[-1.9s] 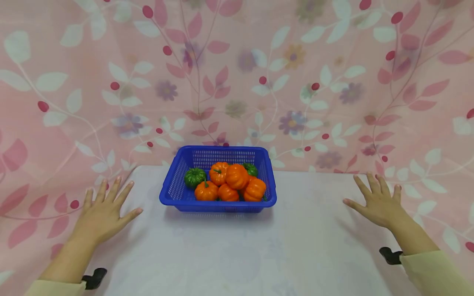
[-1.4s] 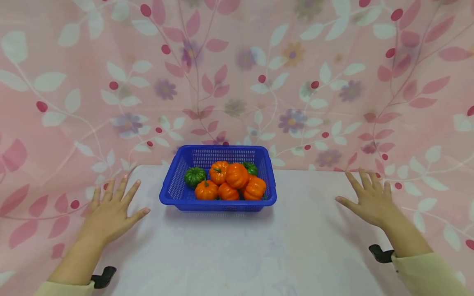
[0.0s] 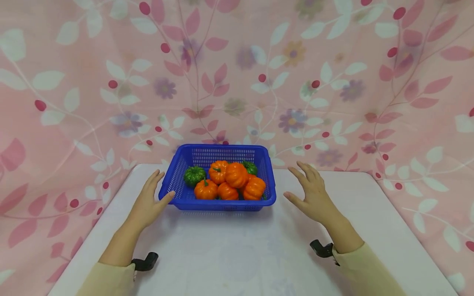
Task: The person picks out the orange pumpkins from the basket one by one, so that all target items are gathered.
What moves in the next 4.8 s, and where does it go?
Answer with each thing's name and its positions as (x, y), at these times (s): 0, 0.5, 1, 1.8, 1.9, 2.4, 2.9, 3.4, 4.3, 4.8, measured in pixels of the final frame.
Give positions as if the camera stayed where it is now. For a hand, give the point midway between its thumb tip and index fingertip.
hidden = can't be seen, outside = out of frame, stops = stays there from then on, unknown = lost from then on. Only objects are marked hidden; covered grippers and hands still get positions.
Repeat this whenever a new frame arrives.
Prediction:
small orange pumpkin: (254, 188) (254, 188) (254, 188) (254, 188) (254, 188) (259, 181) (280, 175) (303, 179) (297, 182) (294, 180)
right hand: (286, 181) (270, 181) (257, 185) (253, 186) (254, 186) (258, 181) (280, 173) (302, 173) (294, 179) (292, 178)

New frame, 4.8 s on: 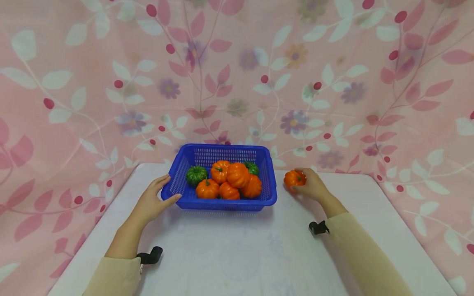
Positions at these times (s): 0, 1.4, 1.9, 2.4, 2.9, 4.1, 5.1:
small orange pumpkin: (238, 175) (238, 175) (238, 175) (238, 175) (238, 175) (242, 174) (301, 169)
right hand: (293, 179) (290, 175) (291, 167) (270, 166) (240, 168) (235, 168) (301, 164)

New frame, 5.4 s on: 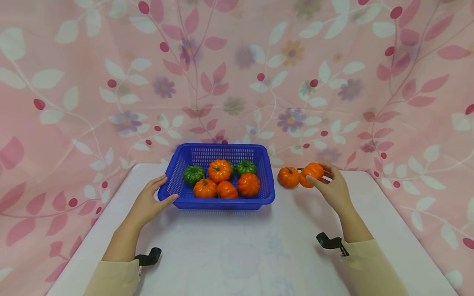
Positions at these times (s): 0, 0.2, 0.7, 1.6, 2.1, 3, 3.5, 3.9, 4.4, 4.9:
small orange pumpkin: (312, 174) (317, 176) (320, 178) (322, 184) (314, 180) stops
right hand: (313, 170) (320, 171) (323, 173) (325, 181) (318, 180) (316, 180) (310, 172) (286, 170) (247, 170) (226, 165)

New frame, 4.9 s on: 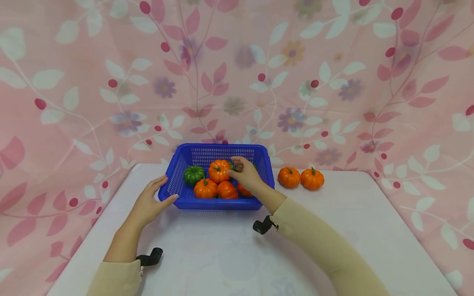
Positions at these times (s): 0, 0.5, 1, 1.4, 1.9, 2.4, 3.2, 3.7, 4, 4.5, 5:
small orange pumpkin: (220, 171) (219, 171) (219, 171) (220, 168) (233, 169) (262, 170) (326, 174) (342, 177) (340, 179) (336, 182) (336, 182)
right hand: (227, 165) (222, 164) (220, 165) (222, 162) (235, 161) (266, 163) (333, 168) (349, 174) (347, 176) (345, 179) (345, 180)

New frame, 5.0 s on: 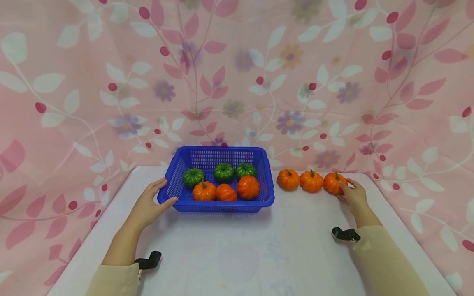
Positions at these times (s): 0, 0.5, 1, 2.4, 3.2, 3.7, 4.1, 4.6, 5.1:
small orange pumpkin: (226, 192) (226, 192) (226, 192) (226, 192) (226, 192) (226, 192) (226, 193) (231, 187) (250, 175)
right hand: (345, 181) (345, 182) (346, 174) (237, 178) (223, 185) (218, 188) (219, 191) (225, 181) (251, 168)

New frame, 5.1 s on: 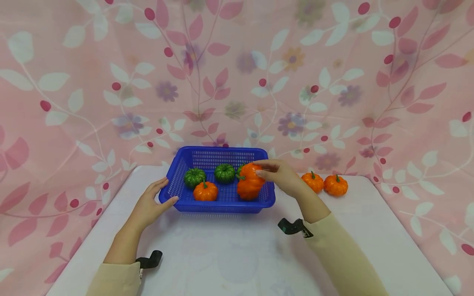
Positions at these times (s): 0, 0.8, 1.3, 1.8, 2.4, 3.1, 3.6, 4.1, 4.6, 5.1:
small orange pumpkin: (251, 176) (299, 193) (297, 200) stops
right hand: (253, 169) (306, 186) (303, 192) (304, 195) (302, 196) (304, 196) (307, 186) (280, 177) (255, 175) (243, 178)

